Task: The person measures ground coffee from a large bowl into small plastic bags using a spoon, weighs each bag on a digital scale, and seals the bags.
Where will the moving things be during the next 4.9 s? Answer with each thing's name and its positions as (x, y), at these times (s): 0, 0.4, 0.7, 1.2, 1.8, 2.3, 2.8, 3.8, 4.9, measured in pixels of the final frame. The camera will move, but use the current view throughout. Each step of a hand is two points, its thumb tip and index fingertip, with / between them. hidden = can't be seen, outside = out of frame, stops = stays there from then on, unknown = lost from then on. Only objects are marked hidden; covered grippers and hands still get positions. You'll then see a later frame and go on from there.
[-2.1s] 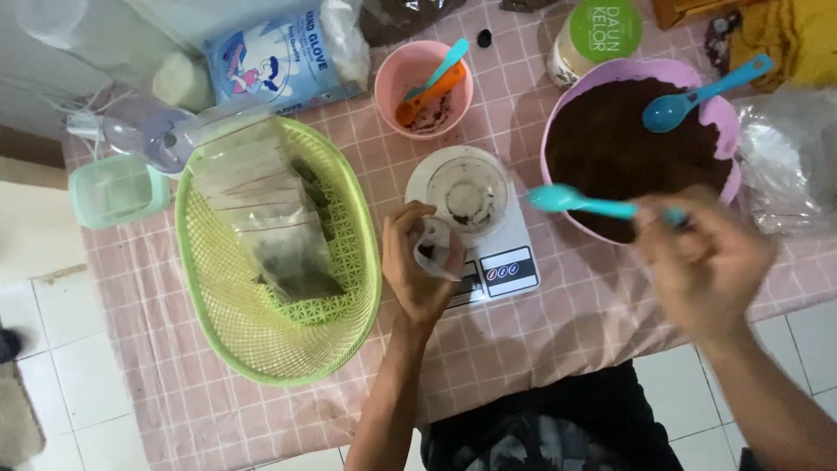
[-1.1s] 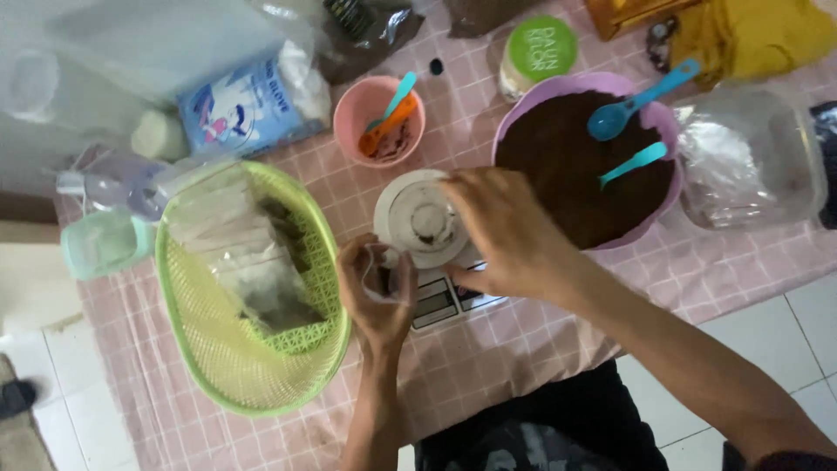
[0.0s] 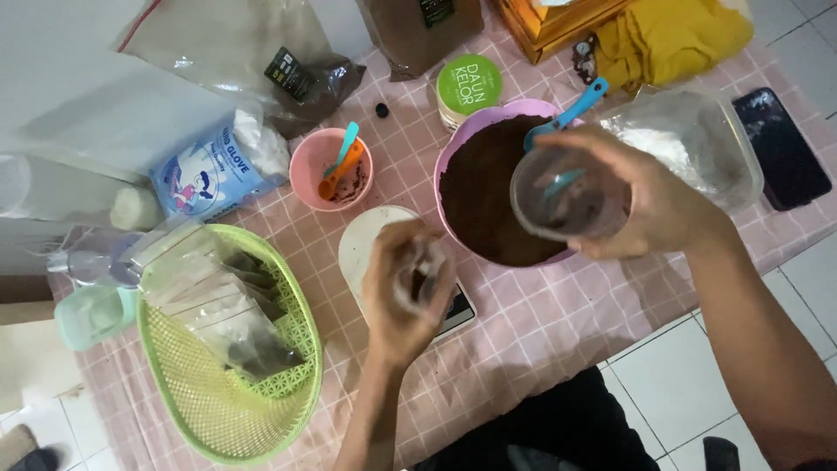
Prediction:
clear plastic cup: (565, 194) (544, 221) (526, 190) (581, 166) (555, 160) (554, 154) (536, 156) (493, 149) (412, 196)
small zip bag of coffee: (421, 275) (458, 262) (482, 258) (444, 252) (439, 245) (451, 223) (476, 169) (477, 163) (359, 266)
left hand: (446, 259)/(427, 232) (482, 242)/(486, 239) (503, 237)/(494, 224) (464, 226)/(454, 209) (458, 224)/(452, 203) (474, 212)/(459, 185) (522, 184)/(477, 131) (523, 163)/(460, 114) (405, 246)/(316, 223)
right hand: (567, 251)/(538, 147) (563, 277)/(502, 172) (515, 266)/(511, 129) (579, 224)/(557, 120) (550, 219)/(545, 111) (552, 215)/(542, 104) (569, 217)/(502, 111) (558, 187)/(467, 99) (396, 253)/(406, 122)

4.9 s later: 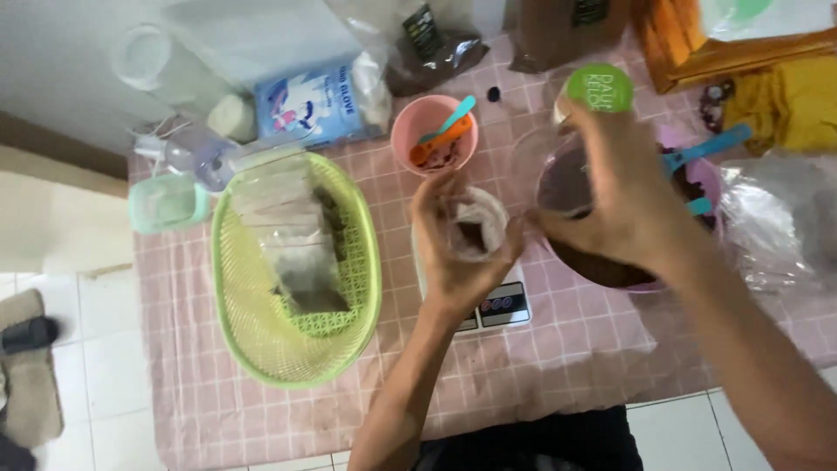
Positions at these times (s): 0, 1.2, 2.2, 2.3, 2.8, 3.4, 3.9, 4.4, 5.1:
clear plastic cup: (556, 177) (462, 218) stops
small zip bag of coffee: (472, 229) (441, 252) (467, 241) (466, 246) (460, 230) (476, 223) (447, 235) (456, 235) (426, 244)
left hand: (523, 224)/(446, 175) (434, 272)/(434, 234) (433, 234)/(433, 234) (425, 230)/(424, 225) (419, 217)/(414, 221) (434, 221)/(424, 227) (487, 223)/(455, 183) (493, 228)/(478, 182) (397, 243)/(365, 233)
right hand: (512, 228)/(560, 105) (476, 265)/(476, 248) (525, 235)/(518, 219) (521, 228)/(512, 216) (506, 223)/(499, 168) (527, 204)/(536, 151) (505, 221)/(521, 168) (507, 225)/(526, 181) (464, 230)/(491, 203)

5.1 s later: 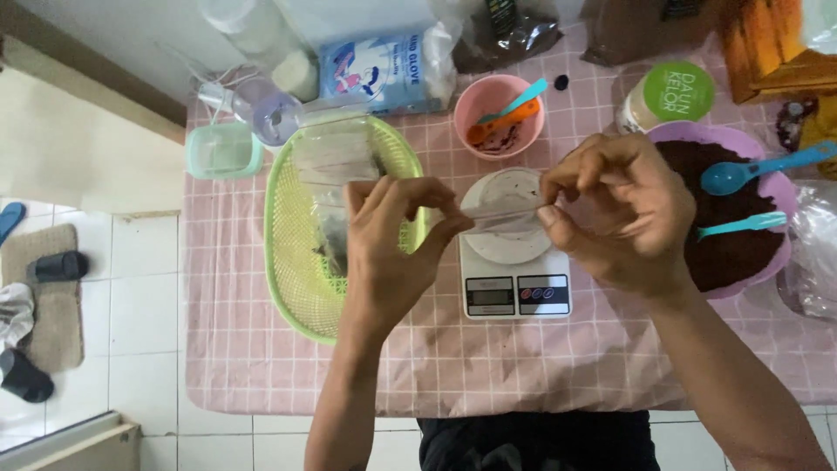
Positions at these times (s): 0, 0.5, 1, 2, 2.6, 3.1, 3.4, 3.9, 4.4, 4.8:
small zip bag of coffee: (505, 217) (350, 272) (347, 251) (348, 264) (343, 258) stops
left hand: (473, 213)/(447, 198) (320, 269)/(276, 270) (333, 244)/(293, 214) (330, 256)/(310, 233) (325, 253)/(313, 246) (325, 246)/(308, 240) (322, 254)/(312, 246) (316, 242)/(312, 235) (328, 239)/(308, 216) (330, 241)/(321, 234)
right hand: (544, 209)/(581, 183) (378, 261)/(391, 236) (377, 229)/(381, 186) (364, 206)/(367, 177) (347, 230)/(347, 224) (364, 202)/(354, 183) (367, 192)/(373, 168) (345, 227)/(346, 224) (350, 221)/(352, 222) (364, 175)/(358, 157)

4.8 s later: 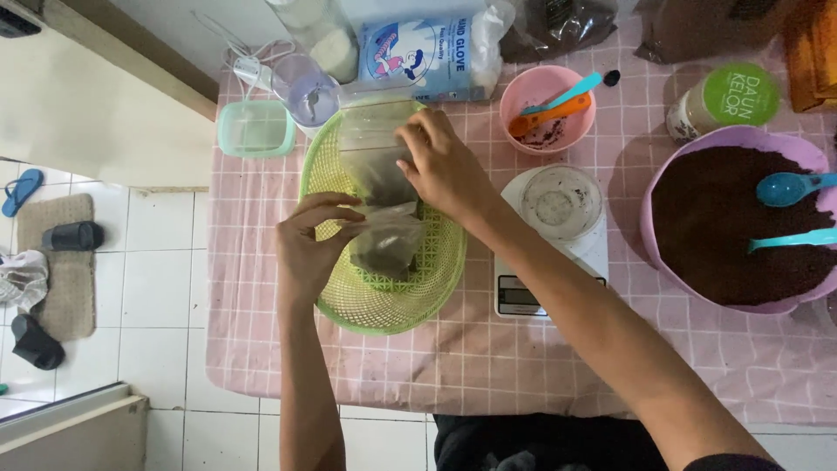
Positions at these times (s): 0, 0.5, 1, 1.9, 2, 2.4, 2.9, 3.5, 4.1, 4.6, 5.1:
left hand: (368, 227)/(361, 219) (368, 218)/(361, 211) (367, 218)/(360, 210) (362, 218)/(359, 209) (362, 218)/(359, 209) (362, 219)/(360, 214) (363, 222)/(358, 214) (367, 222)/(356, 216) (366, 216)/(350, 210) (369, 219)/(352, 201) (368, 209)/(325, 155)
right hand: (405, 160)/(400, 141) (405, 150)/(401, 122) (377, 205)/(379, 205) (393, 154)/(398, 128) (394, 149)/(399, 129) (396, 147)/(400, 142) (407, 143)/(408, 140) (398, 147)/(403, 112) (396, 156)/(396, 159) (399, 153)/(399, 157) (392, 189)/(394, 191)

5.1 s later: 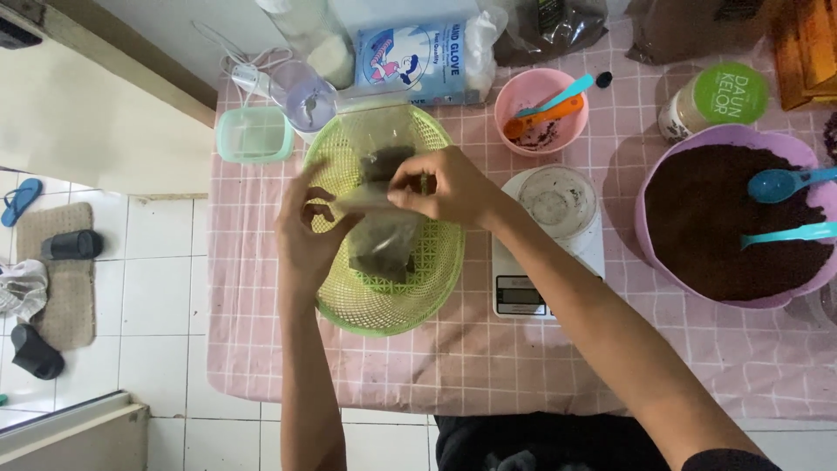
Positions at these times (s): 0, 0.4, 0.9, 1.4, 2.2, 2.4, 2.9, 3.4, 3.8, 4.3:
stack of filled zip bags: (379, 154) (381, 152) (383, 170) (380, 178) (381, 157) stops
left hand: (366, 212)/(322, 160) (356, 220)/(351, 202) (363, 213)/(359, 192) (367, 216)/(327, 173) (359, 220)/(332, 189) stops
right hand: (389, 193)/(391, 194) (397, 117)/(403, 88) (374, 144)/(372, 126) (408, 114)/(403, 88) (408, 112)/(406, 98) (400, 172)/(387, 155) (406, 182)/(388, 166) (392, 163)/(390, 152) (411, 160)/(398, 138) (394, 173)/(394, 168)

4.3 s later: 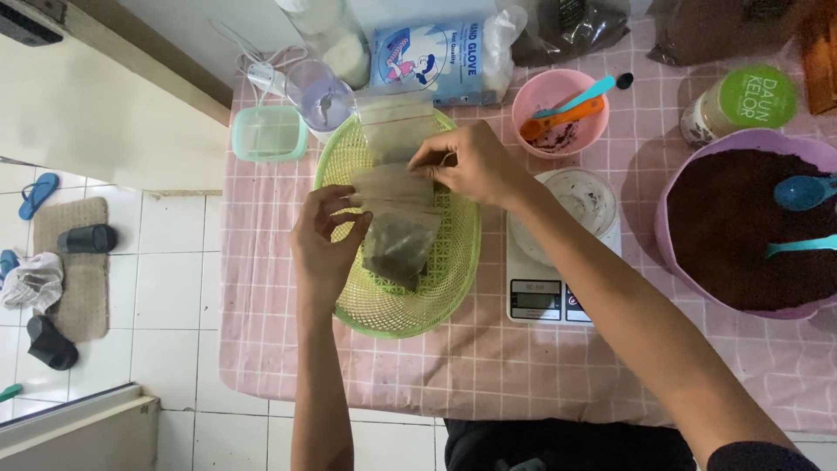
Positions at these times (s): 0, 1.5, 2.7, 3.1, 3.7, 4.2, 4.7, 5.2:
small zip bag of coffee: (400, 247) (402, 251) (398, 248) (403, 248) (403, 252) (398, 264) (411, 235) (411, 235)
blue measuring scoop: (808, 191) (808, 191) (808, 191) (808, 191) (808, 191) (808, 191) (808, 191) outside
left hand: (370, 216)/(346, 188) (376, 222)/(370, 210) (366, 223)/(348, 198) (380, 223)/(339, 181) (371, 230)/(350, 203) (369, 246)/(373, 238) (387, 215)/(372, 188) (557, 273)/(556, 259)
right hand: (409, 175)/(408, 170) (409, 161)/(411, 165) (417, 210)/(405, 198) (408, 185)/(405, 182) (419, 216)/(421, 216) (395, 175)/(393, 175) (541, 173)/(538, 157) outside

